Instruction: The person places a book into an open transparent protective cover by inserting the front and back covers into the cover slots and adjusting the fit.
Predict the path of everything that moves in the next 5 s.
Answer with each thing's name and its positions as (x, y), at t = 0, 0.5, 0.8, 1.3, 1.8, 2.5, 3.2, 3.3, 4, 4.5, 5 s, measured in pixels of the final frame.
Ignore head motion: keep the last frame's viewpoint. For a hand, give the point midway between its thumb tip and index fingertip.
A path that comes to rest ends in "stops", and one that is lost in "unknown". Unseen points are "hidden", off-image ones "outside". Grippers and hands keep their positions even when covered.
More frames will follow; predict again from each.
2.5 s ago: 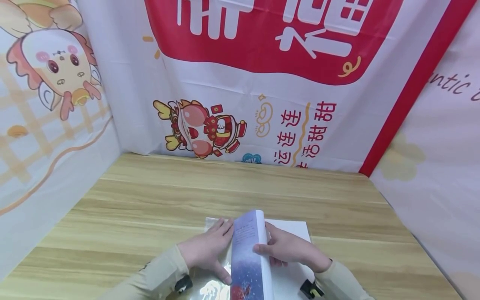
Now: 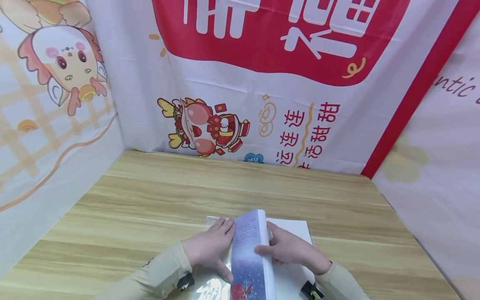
right hand: (253, 234) (251, 234) (251, 236) (251, 236) (251, 238) (250, 239) (250, 244) (250, 244) (249, 236) (250, 236) (249, 246)

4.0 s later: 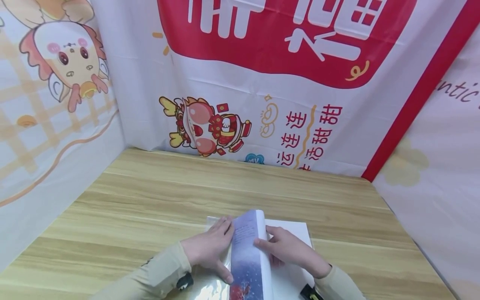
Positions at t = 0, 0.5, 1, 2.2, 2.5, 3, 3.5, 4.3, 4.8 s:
right hand: (250, 238) (250, 237) (249, 248) (252, 244) (253, 242) (248, 245) stops

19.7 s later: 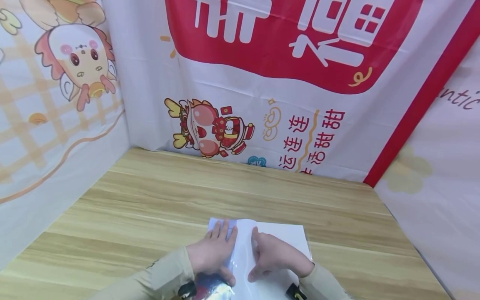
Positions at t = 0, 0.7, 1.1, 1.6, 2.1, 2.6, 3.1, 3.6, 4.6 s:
book with blue and white cover: (245, 263) (245, 261) (245, 261) (245, 262) (246, 262) (246, 260) (254, 258) stops
right hand: (250, 250) (249, 250) (249, 250) (249, 249) (249, 248) (250, 243) (279, 236) (289, 231) (290, 231)

